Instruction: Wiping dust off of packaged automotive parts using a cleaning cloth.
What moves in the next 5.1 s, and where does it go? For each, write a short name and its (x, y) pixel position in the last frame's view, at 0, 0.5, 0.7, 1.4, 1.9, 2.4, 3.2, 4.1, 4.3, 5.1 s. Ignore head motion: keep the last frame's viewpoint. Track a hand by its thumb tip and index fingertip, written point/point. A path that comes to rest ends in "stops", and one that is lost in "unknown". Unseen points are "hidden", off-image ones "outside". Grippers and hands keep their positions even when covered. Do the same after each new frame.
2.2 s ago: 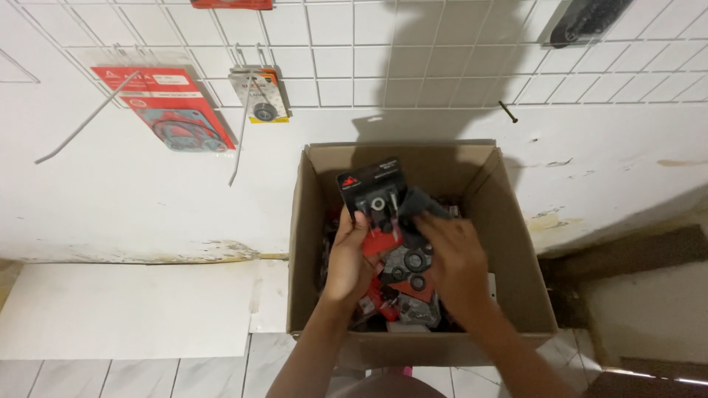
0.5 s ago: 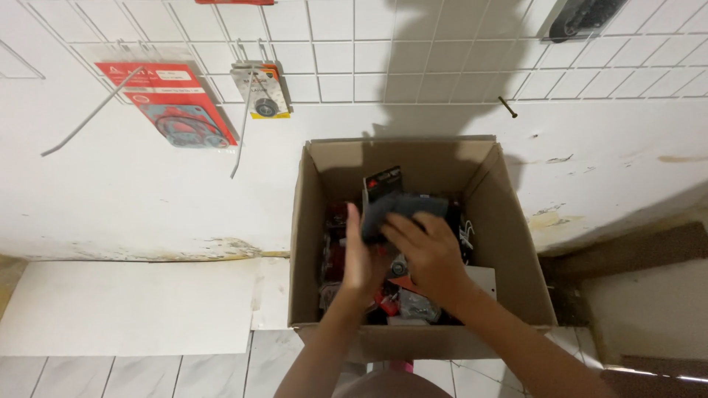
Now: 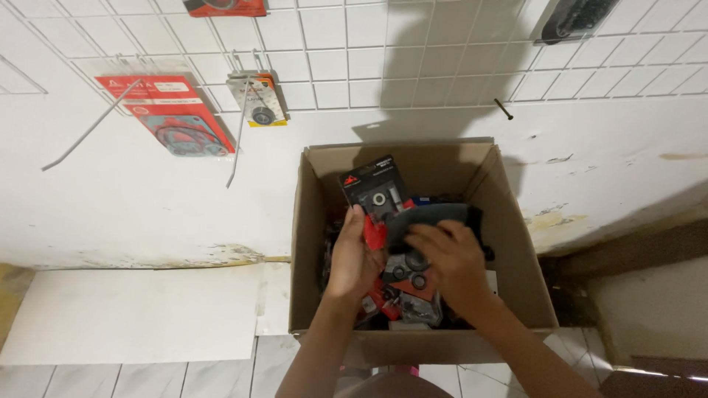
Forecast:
black and red blister pack with white back: (379, 202) (396, 208) (398, 217) (396, 213) (398, 210) (393, 233) (386, 228) (382, 226) (387, 231) (379, 225)
dark grey cleaning cloth: (431, 222) (420, 210) (405, 194) (418, 182) (441, 199) (397, 186) (382, 197) (365, 235) (388, 181) (396, 205)
left hand: (355, 206)/(365, 196) (376, 207)/(380, 195) (386, 214)/(377, 213) (380, 211)/(378, 192) (370, 206)/(351, 192) (357, 203)/(391, 203) (348, 200)/(381, 204) (348, 205)/(376, 210) (365, 201)/(388, 201) (345, 204)/(383, 194)
right hand: (424, 243)/(405, 235) (444, 230)/(422, 216) (437, 206)/(411, 189) (442, 207)/(427, 179) (428, 215)/(445, 184) (421, 210)/(400, 181) (396, 231)/(381, 198) (374, 262)/(365, 230) (402, 209)/(391, 176) (407, 242)/(400, 203)

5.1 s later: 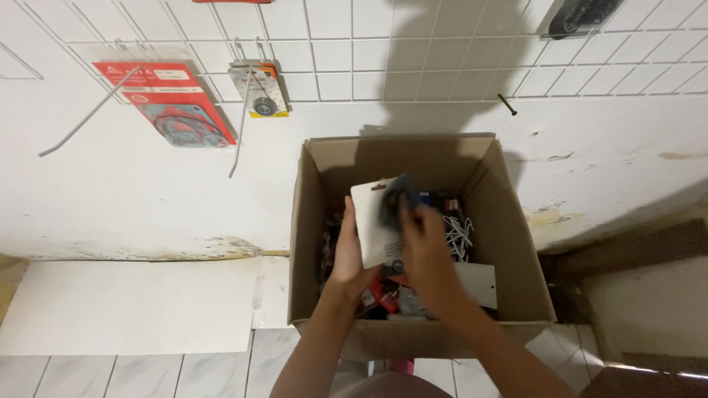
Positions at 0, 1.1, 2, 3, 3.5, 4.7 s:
black and red blister pack with white back: (381, 222) (392, 229) (395, 232) (390, 229) (388, 231) (382, 225)
dark grey cleaning cloth: (398, 202) (392, 204) (397, 193) (366, 259) (374, 266) (356, 229)
left hand: (347, 202)/(385, 191) (358, 201)/(393, 200) (366, 197)/(399, 207) (362, 201)/(394, 207) (354, 205)/(385, 211) (353, 207)/(386, 200)
right hand: (408, 239)/(402, 201) (408, 231)/(394, 203) (415, 207)/(393, 195) (380, 284)/(361, 264) (388, 284)/(373, 270) (373, 257)/(358, 229)

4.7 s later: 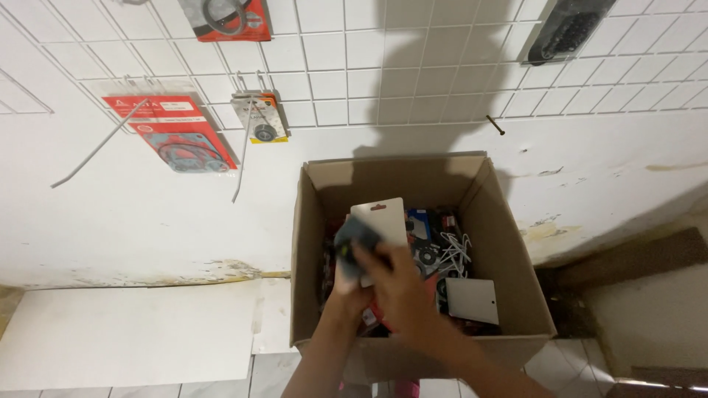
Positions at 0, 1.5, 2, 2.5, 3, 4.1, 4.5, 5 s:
black and red blister pack with white back: (381, 240) (393, 249) (379, 244) (401, 233) (409, 241) (377, 220) (387, 224) (407, 248)
dark grey cleaning cloth: (355, 243) (398, 224) (394, 252) (445, 251) (410, 225) (416, 232) (417, 256) (419, 223)
left hand: (352, 222)/(383, 216) (355, 222)/(395, 221) (362, 222)/(379, 203) (399, 243)/(400, 223) (408, 258)/(400, 222) (346, 217)/(390, 211) (353, 214)/(405, 210) (374, 232)/(415, 234)
right hand: (373, 270)/(358, 243) (421, 242)/(402, 232) (406, 272)/(395, 239) (431, 259)/(439, 239) (421, 244)/(406, 228) (428, 277)/(414, 240) (432, 290)/(412, 263) (435, 248)/(416, 218)

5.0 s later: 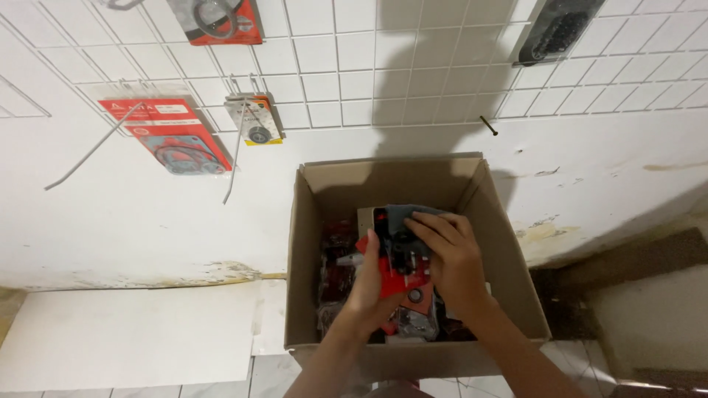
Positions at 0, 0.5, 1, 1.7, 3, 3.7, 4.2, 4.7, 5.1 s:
black and red blister pack with white back: (400, 250) (400, 243) (391, 243) (395, 243) (374, 230) (388, 242) (370, 229) (392, 231) (381, 230)
dark grey cleaning cloth: (412, 224) (400, 234) (395, 241) (393, 217) (382, 267) (391, 223) (381, 233) (437, 218) (376, 244)
left hand: (367, 234)/(408, 236) (362, 219)/(400, 230) (364, 211)/(392, 243) (378, 187)/(391, 213) (338, 217)/(400, 218) (415, 228)/(398, 216) (353, 208)/(383, 209) (368, 220)/(374, 206) (357, 230)/(394, 231)
right hand: (428, 249)/(408, 220) (406, 267)/(388, 251) (398, 286)/(379, 271) (423, 225)/(393, 214) (392, 299)/(375, 281) (421, 239)/(394, 222) (393, 251)/(366, 242) (412, 249)/(439, 209) (381, 278)/(383, 242)

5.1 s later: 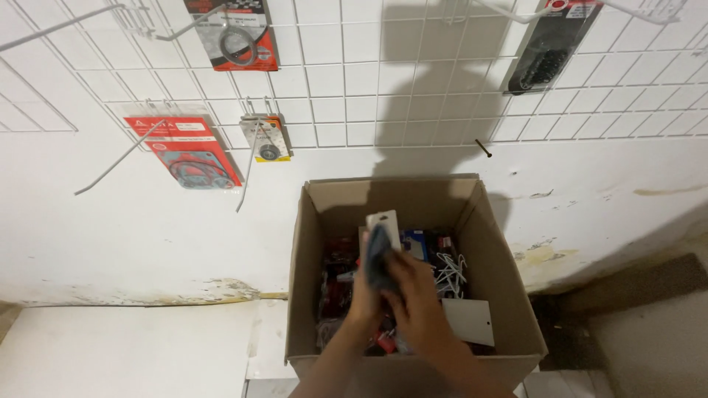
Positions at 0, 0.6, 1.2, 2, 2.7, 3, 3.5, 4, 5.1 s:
black and red blister pack with white back: (385, 245) (395, 262) (388, 257) (386, 269) (390, 269) (393, 275) (393, 246) (390, 244) (395, 252)
dark grey cleaning cloth: (379, 258) (399, 232) (379, 284) (367, 293) (382, 284) (412, 245) (391, 265) (379, 268) (366, 258)
left hand: (363, 244)/(397, 247) (368, 235)/(397, 237) (369, 249)/(382, 238) (361, 257)/(382, 258) (370, 252)/(386, 267) (373, 253)/(397, 259) (369, 229)/(398, 240) (365, 229)/(395, 237) (377, 241)/(401, 245)
right hand: (384, 291)/(387, 256) (421, 255)/(402, 233) (385, 309)/(373, 298) (382, 321)/(362, 297) (404, 304)/(384, 286) (433, 279)/(417, 247) (417, 292)/(393, 267) (398, 303)/(380, 274) (385, 289)/(361, 261)

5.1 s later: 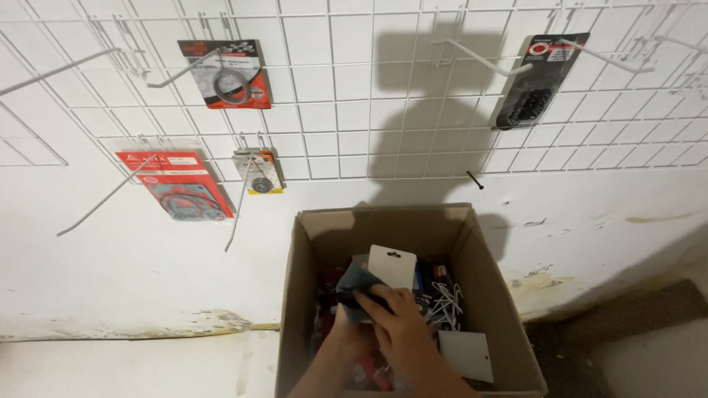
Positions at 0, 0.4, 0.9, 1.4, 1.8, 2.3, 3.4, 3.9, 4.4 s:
dark grey cleaning cloth: (358, 291) (368, 269) (390, 263) (402, 254) (394, 280) (383, 284) (368, 285) (396, 254) (378, 268)
right hand: (379, 323)/(354, 295) (390, 302)/(368, 273) (407, 297)/(394, 267) (421, 292)/(407, 259) (417, 313)/(397, 284) (402, 303)/(387, 284) (378, 315)/(364, 280) (414, 287)/(397, 252) (387, 299)/(379, 262)

